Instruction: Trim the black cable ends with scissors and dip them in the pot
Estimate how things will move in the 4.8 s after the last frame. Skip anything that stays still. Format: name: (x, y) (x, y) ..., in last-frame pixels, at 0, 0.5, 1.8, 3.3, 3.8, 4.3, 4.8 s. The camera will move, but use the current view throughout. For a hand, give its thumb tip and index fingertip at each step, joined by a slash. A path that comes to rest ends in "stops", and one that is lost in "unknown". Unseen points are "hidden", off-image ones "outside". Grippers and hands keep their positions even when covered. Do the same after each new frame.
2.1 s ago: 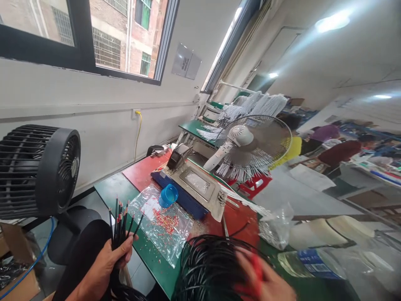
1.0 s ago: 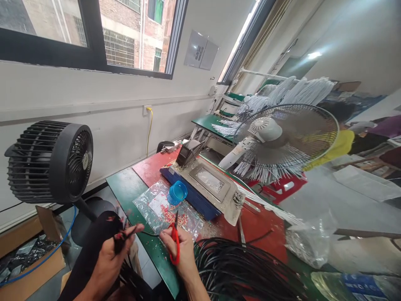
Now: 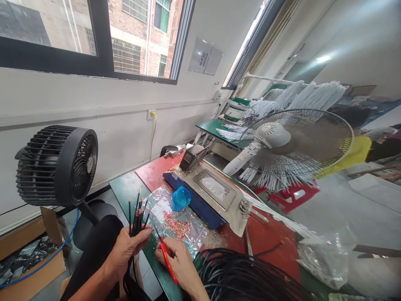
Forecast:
red-handled scissors: (164, 251) (165, 251) (174, 246) (174, 249) (172, 247) stops
bundle of black cables: (135, 232) (138, 231) (147, 241) (148, 243) (148, 246) (148, 245) (146, 240)
left hand: (153, 228)/(152, 229) (154, 228)/(154, 232) (162, 243)/(162, 250) (162, 249)/(162, 253) (163, 254)/(161, 261) (161, 251)/(160, 256) (161, 243)/(160, 245)
right hand: (156, 250)/(164, 261) (156, 248)/(174, 261) (167, 236)/(164, 256) (166, 241)/(164, 258) (164, 244)/(163, 255) stops

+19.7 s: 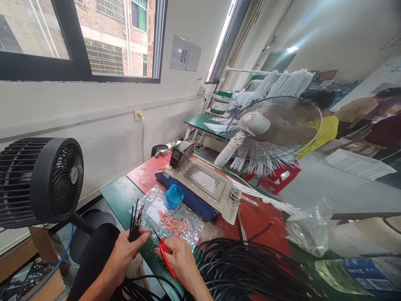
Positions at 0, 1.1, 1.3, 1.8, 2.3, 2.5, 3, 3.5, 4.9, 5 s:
red-handled scissors: (163, 249) (161, 248) (161, 247) (165, 246) (169, 241) (165, 245) stops
bundle of black cables: (133, 234) (130, 237) (129, 238) (129, 236) (139, 243) stops
left hand: (150, 232)/(151, 234) (146, 233)/(147, 233) (146, 234)/(146, 233) (146, 234)/(147, 230) (155, 248)/(156, 245) (154, 246)/(155, 244) (156, 250)/(159, 253) (154, 243)/(156, 242) (154, 246)/(158, 248) (154, 248)/(158, 250)
right hand: (156, 248)/(172, 260) (161, 245)/(164, 242) (163, 243)/(164, 244) (160, 242)/(162, 250) (160, 237)/(159, 246) (155, 244)/(158, 251) (161, 238)/(158, 252) (156, 243)/(158, 253) (161, 237)/(158, 253) (160, 238)/(158, 255)

